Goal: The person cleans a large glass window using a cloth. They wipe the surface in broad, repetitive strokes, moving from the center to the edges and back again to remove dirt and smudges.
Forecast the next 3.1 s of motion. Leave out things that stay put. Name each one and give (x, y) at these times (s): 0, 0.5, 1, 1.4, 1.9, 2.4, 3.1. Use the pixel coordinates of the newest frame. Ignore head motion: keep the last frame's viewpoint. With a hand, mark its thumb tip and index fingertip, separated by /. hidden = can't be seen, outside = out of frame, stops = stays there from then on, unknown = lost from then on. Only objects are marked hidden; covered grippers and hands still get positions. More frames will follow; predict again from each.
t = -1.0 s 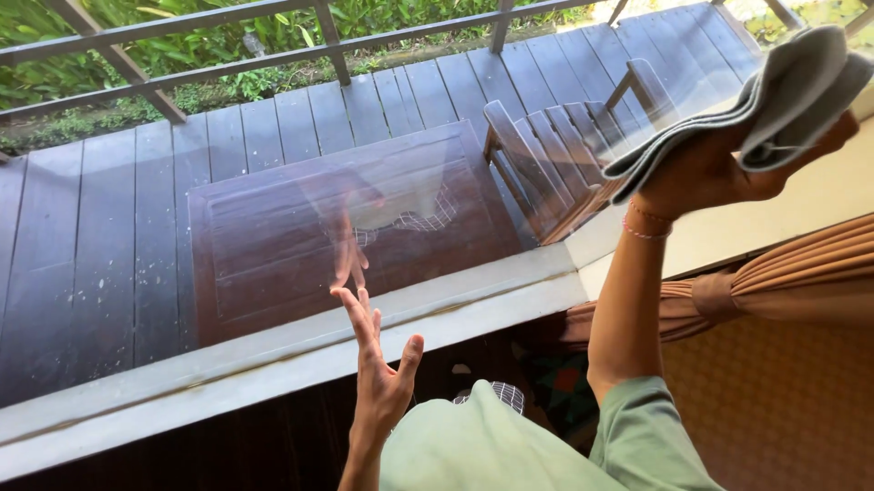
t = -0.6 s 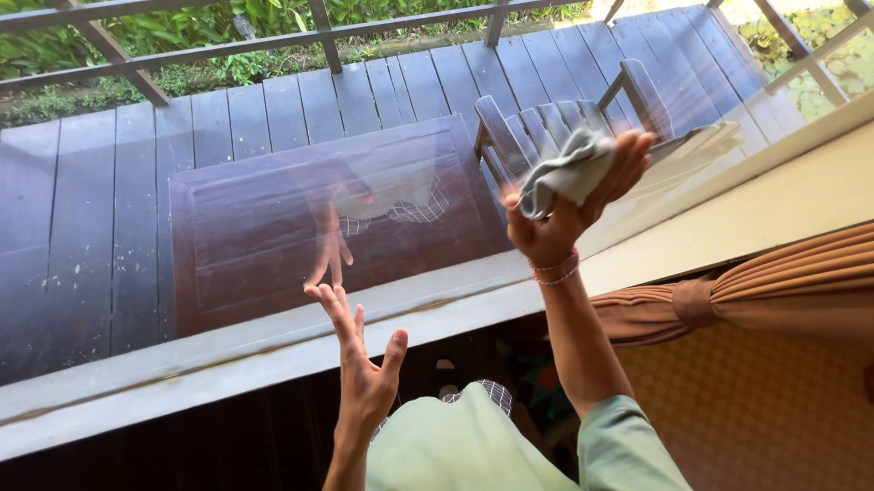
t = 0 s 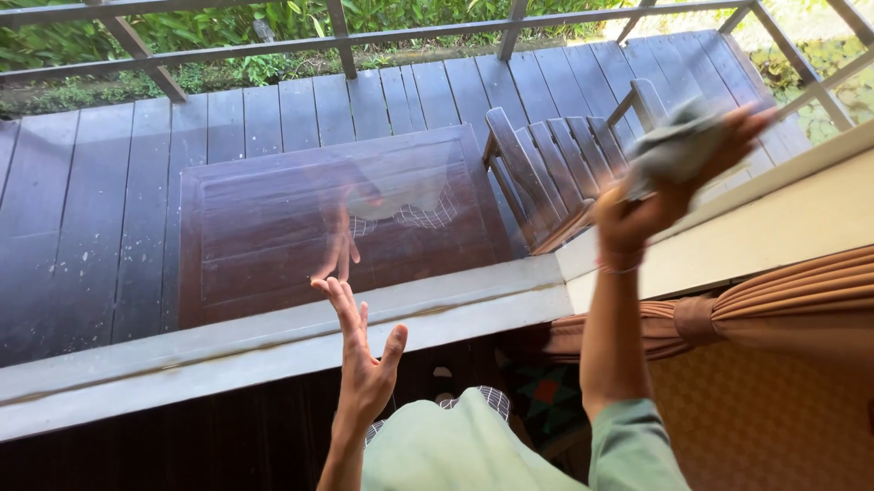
grey cleaning cloth: (676, 147) (519, 217) (460, 287) (753, 216) (612, 204) (411, 317) (181, 490)
left hand: (403, 325)/(327, 279) (413, 328)/(332, 282) (461, 318)/(393, 271) (465, 310)/(393, 267) (458, 317)/(394, 270) (399, 327)/(351, 297) (151, 488)/(144, 480)
right hand: (646, 166)/(709, 138) (516, 247)/(526, 224) (461, 307)/(449, 304) (748, 248)/(780, 253) (606, 226)/(614, 216) (419, 321)/(415, 319) (170, 439)/(163, 454)

